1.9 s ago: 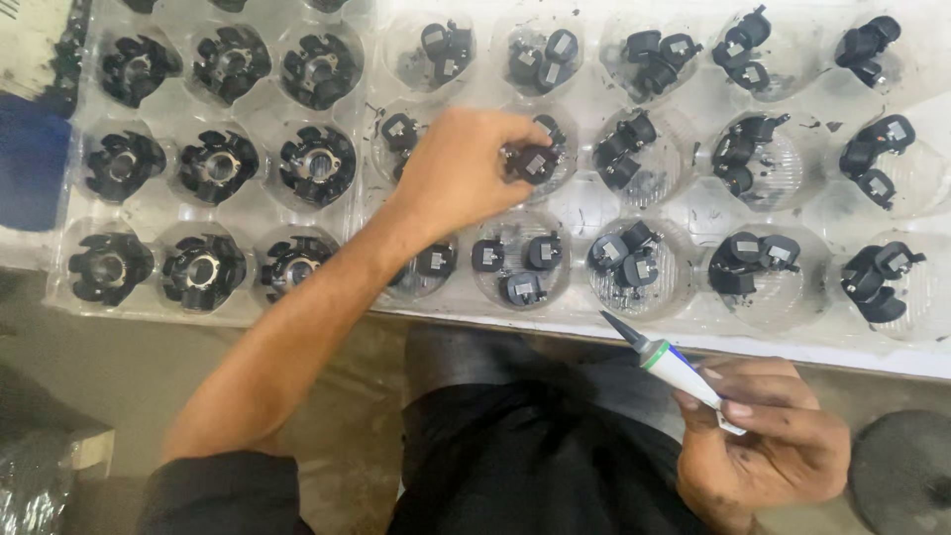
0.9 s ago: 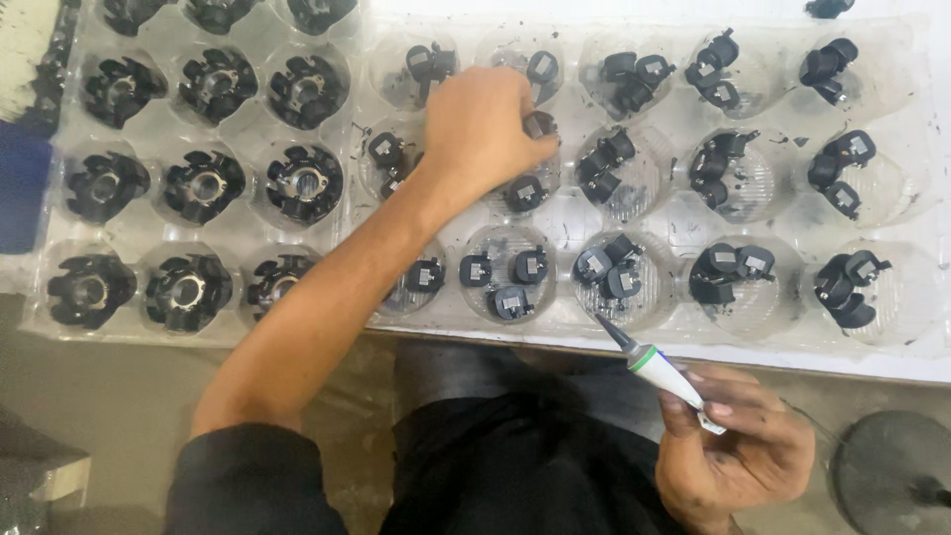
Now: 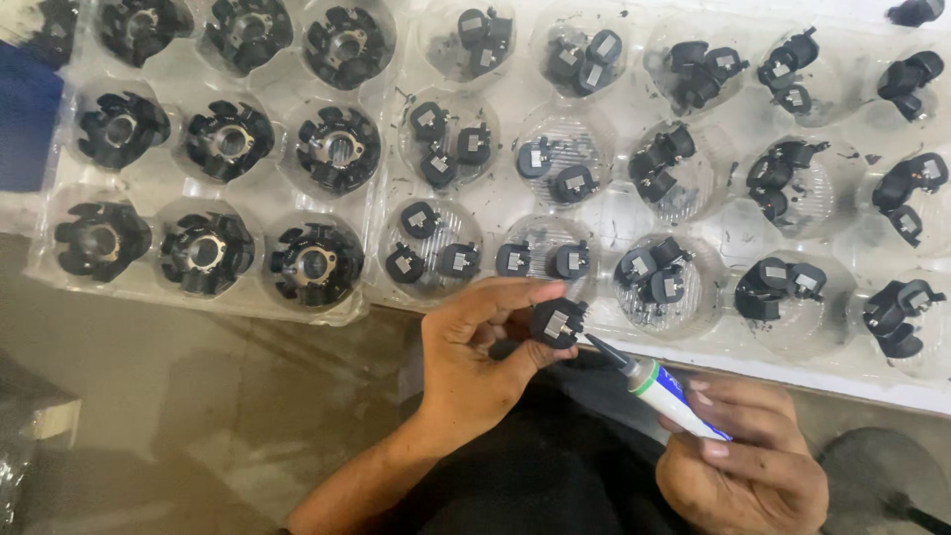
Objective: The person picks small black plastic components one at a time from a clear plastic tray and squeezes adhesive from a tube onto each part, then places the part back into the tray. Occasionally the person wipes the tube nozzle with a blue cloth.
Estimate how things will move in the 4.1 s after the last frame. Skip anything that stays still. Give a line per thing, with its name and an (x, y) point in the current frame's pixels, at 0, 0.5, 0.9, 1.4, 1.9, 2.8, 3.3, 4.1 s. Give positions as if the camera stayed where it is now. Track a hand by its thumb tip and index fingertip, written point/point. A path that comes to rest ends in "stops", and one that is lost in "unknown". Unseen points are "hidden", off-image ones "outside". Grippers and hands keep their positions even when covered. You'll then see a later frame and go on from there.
white adhesive tube with nozzle: (663, 394) (664, 410) (674, 420) (688, 421) (701, 418) (781, 437) (784, 461) (716, 405)
small black plastic component: (557, 322) (575, 345) (585, 352) (600, 356) (624, 374) (600, 193) (606, 142) (588, 135)
left hand: (564, 343)/(559, 286) (579, 372)/(581, 308) (585, 378)/(589, 316) (613, 387)/(607, 320) (616, 404)/(628, 347) (601, 228)/(613, 171) (589, 143)/(632, 134) (476, 48)/(510, 18)
right hand: (658, 413)/(718, 436) (664, 439)/(724, 456) (673, 451)/(728, 473) (697, 446)/(748, 471) (711, 432)/(764, 460) (795, 450)/(861, 492) (799, 474)/(864, 518) (733, 421)/(785, 450)

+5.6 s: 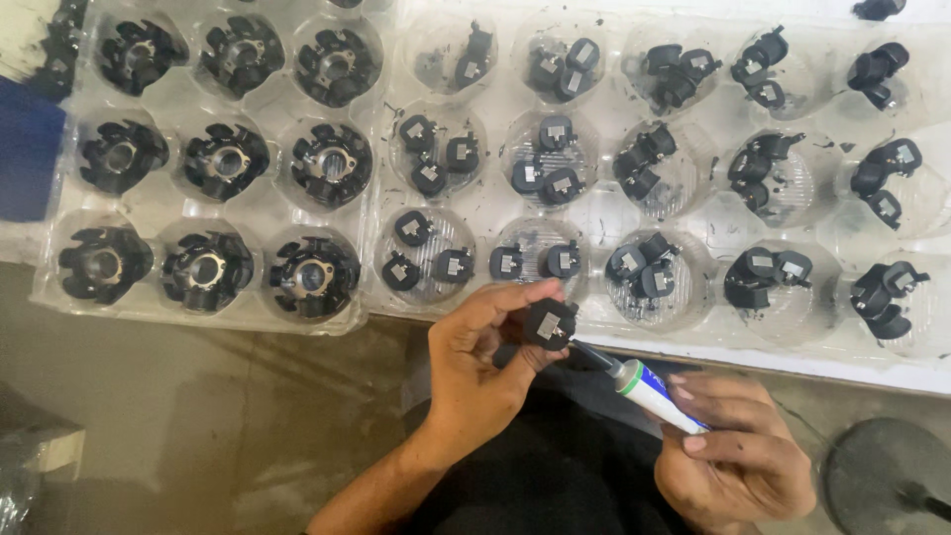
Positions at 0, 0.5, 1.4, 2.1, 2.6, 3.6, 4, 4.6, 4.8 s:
white adhesive tube with nozzle: (649, 391) (641, 390) (671, 388) (655, 383) (661, 378) (657, 360) (661, 374) (696, 342) (675, 338)
small black plastic component: (550, 324) (561, 326) (577, 334) (577, 339) (579, 342) (431, 27) (432, 30) stops
small black plastic component: (470, 70) (470, 70) (470, 70) (470, 70) (470, 70) (470, 70) (462, 62) (506, 142) (534, 253)
left hand: (555, 342)/(553, 289) (558, 351)/(561, 294) (576, 360)/(578, 307) (565, 359)/(587, 318) (557, 349)/(600, 322) (427, 32)/(428, 2) (471, 56)/(444, 36) (492, 142)/(504, 108) (525, 251)/(536, 218)
right hand: (663, 405)/(707, 430) (654, 415)/(692, 437) (669, 397)/(729, 425) (661, 404)/(709, 426) (682, 396)/(721, 420) (664, 374)/(705, 407) (673, 386)/(714, 416) (704, 359)/(745, 379) (678, 357)/(727, 377)

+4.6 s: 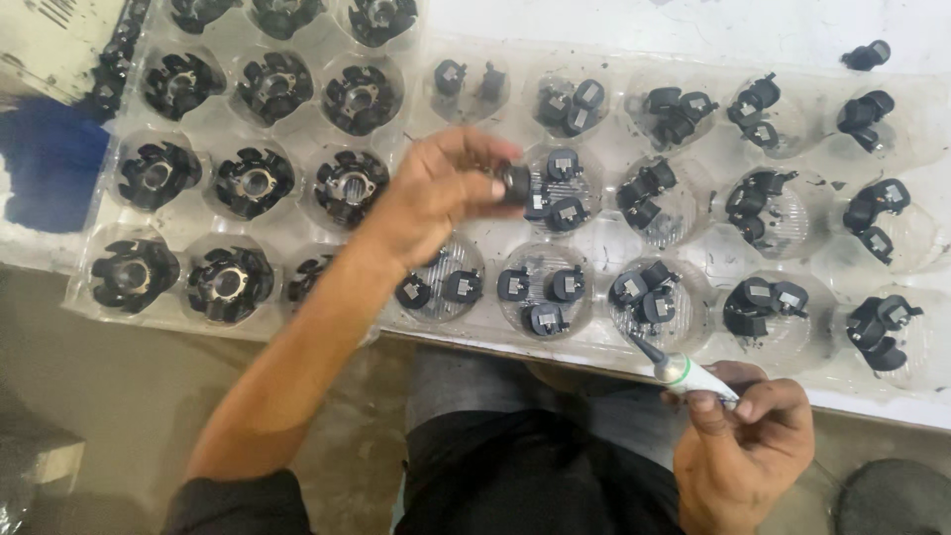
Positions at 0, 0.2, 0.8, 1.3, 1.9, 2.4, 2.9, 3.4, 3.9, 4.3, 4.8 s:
white adhesive tube with nozzle: (689, 377) (669, 374) (646, 413) (640, 423) (636, 418) (636, 416) (643, 411) (645, 412) (698, 421) (691, 435) (685, 416)
small black plastic component: (513, 186) (534, 284) (542, 346) (552, 360) (543, 352) (543, 355) (565, 367) (570, 368) (524, 263) (478, 120) (479, 116)
left hand: (500, 186)/(511, 156) (528, 286)/(539, 255) (552, 361)/(551, 315) (552, 382)/(561, 328) (551, 380)/(555, 323) (562, 382)/(559, 326) (559, 390)/(576, 348) (556, 377)/(581, 348) (526, 285)/(518, 232) (487, 126)/(452, 107) (487, 123)/(441, 117)
right hand: (697, 394)/(736, 415) (672, 392)/(719, 413) (651, 435)/(701, 459) (648, 449)/(690, 475) (644, 442)/(686, 472) (645, 434)/(689, 465) (642, 436)/(693, 459) (648, 426)/(696, 458) (700, 419)/(761, 466) (697, 447)/(753, 491) (695, 431)/(740, 465)

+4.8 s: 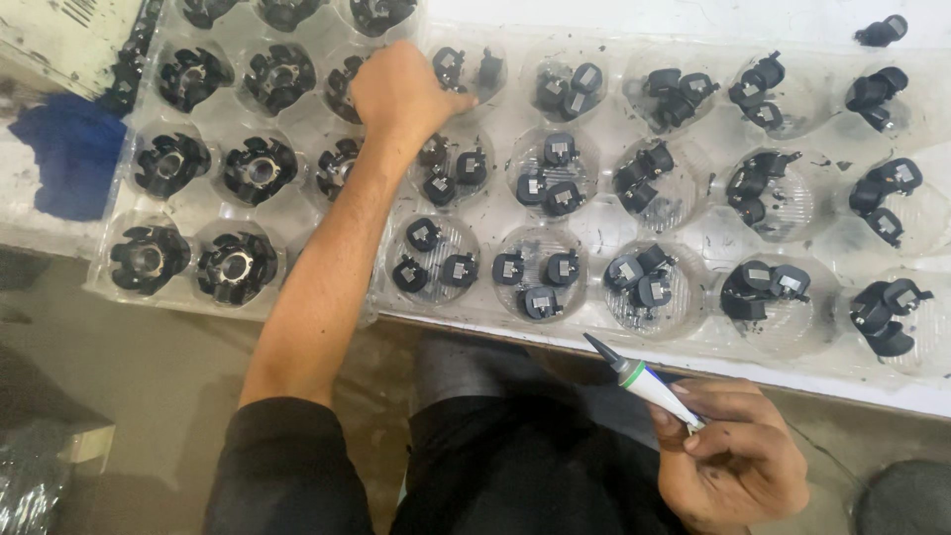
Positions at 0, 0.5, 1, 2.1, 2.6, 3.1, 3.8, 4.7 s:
white adhesive tube with nozzle: (651, 388) (646, 366) (645, 367) (596, 336) (600, 348) (594, 356) (620, 366) (604, 352)
small black plastic component: (489, 71) (489, 71) hidden (533, 300) (544, 309) (542, 309) (562, 331) (558, 331)
left hand: (468, 103)/(423, 98) (480, 74)/(468, 40) (495, 33)/(509, 27) (518, 302)/(514, 253) (532, 313)/(529, 257) (526, 317)/(520, 262) (532, 335)/(545, 291) (523, 323)/(544, 291)
right hand: (661, 404)/(702, 436) (662, 381)/(696, 408) (657, 379)/(692, 408) (611, 354)/(641, 371) (612, 371)/(637, 388) (602, 382)/(632, 400) (616, 375)/(662, 406) (614, 360)/(639, 387)

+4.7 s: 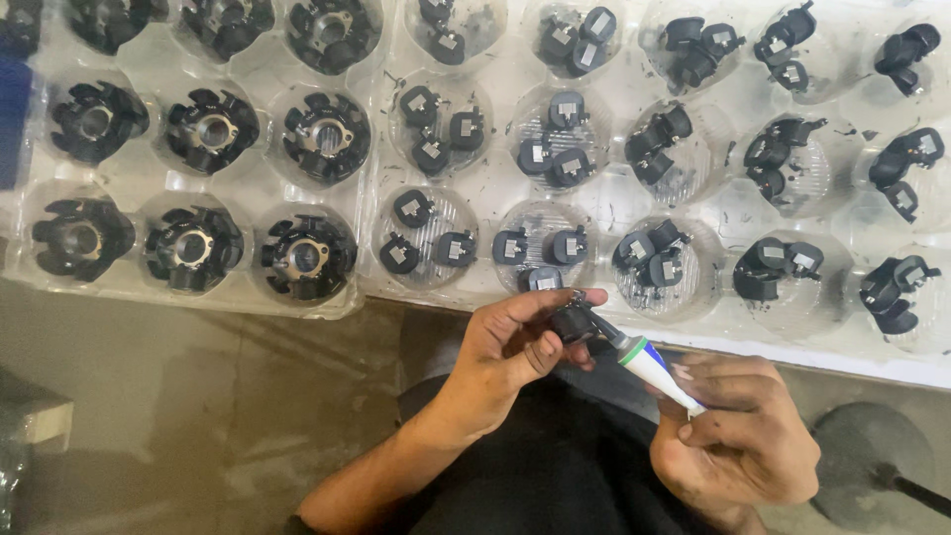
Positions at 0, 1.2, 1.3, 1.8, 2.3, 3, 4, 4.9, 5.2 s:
white adhesive tube with nozzle: (652, 370) (638, 342) (624, 332) (533, 317) (460, 347) (515, 295) (229, 273) (254, 300) (251, 312)
blue cloth: (12, 119) (12, 119) (12, 119) outside outside outside (94, 222) (115, 234) (125, 240)
small black plastic component: (572, 322) (463, 3) stops
left hand: (559, 337)/(579, 296) (441, 11)/outside outside outside outside (15, 138)/outside (199, 278)/(155, 244) (185, 315)/(163, 301) (194, 327)/(174, 310)
right hand: (664, 378)/(697, 414) (645, 357)/(683, 396) (634, 351)/(668, 383) (544, 326)/(578, 345) (476, 354)/(499, 374) (530, 304)/(524, 286) (253, 277)/(282, 270) (262, 315)/(281, 295) (253, 334)/(266, 312)

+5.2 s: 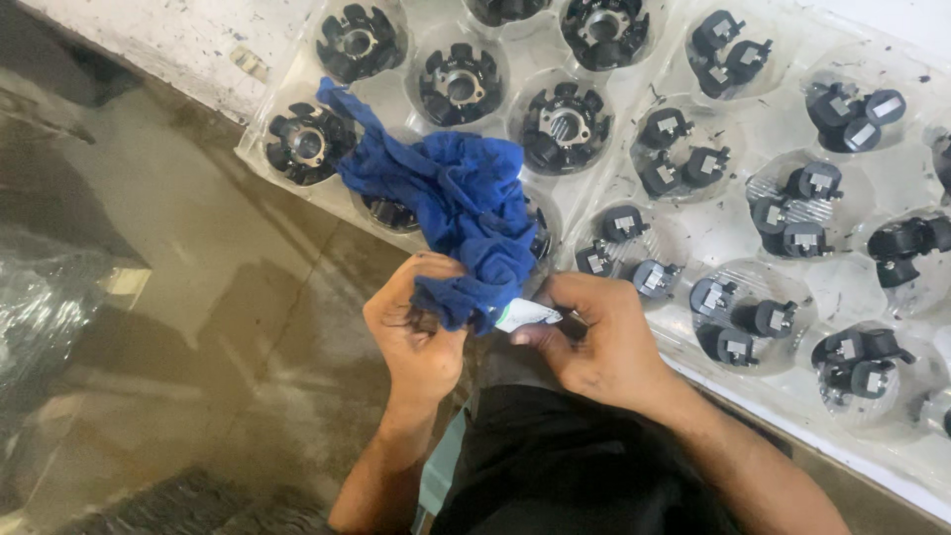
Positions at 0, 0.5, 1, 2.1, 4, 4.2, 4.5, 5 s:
white adhesive tube with nozzle: (520, 314) (526, 314) (522, 344) (570, 364) (619, 309) (653, 312) (728, 344) (943, 474)
blue cloth: (453, 208) (459, 209) (460, 227) (469, 277) hidden outside outside outside
left hand: (463, 308)/(463, 288) (480, 304)/(475, 286) (460, 324)/(455, 292) (516, 366)/(487, 350) unknown
right hand: (516, 336)/(533, 319) (527, 336)/(526, 325) (584, 365)/(574, 369) (598, 393)/(601, 368) (643, 324)/(620, 295) (678, 327)/(656, 297) (755, 363)/(729, 325) outside/(949, 454)

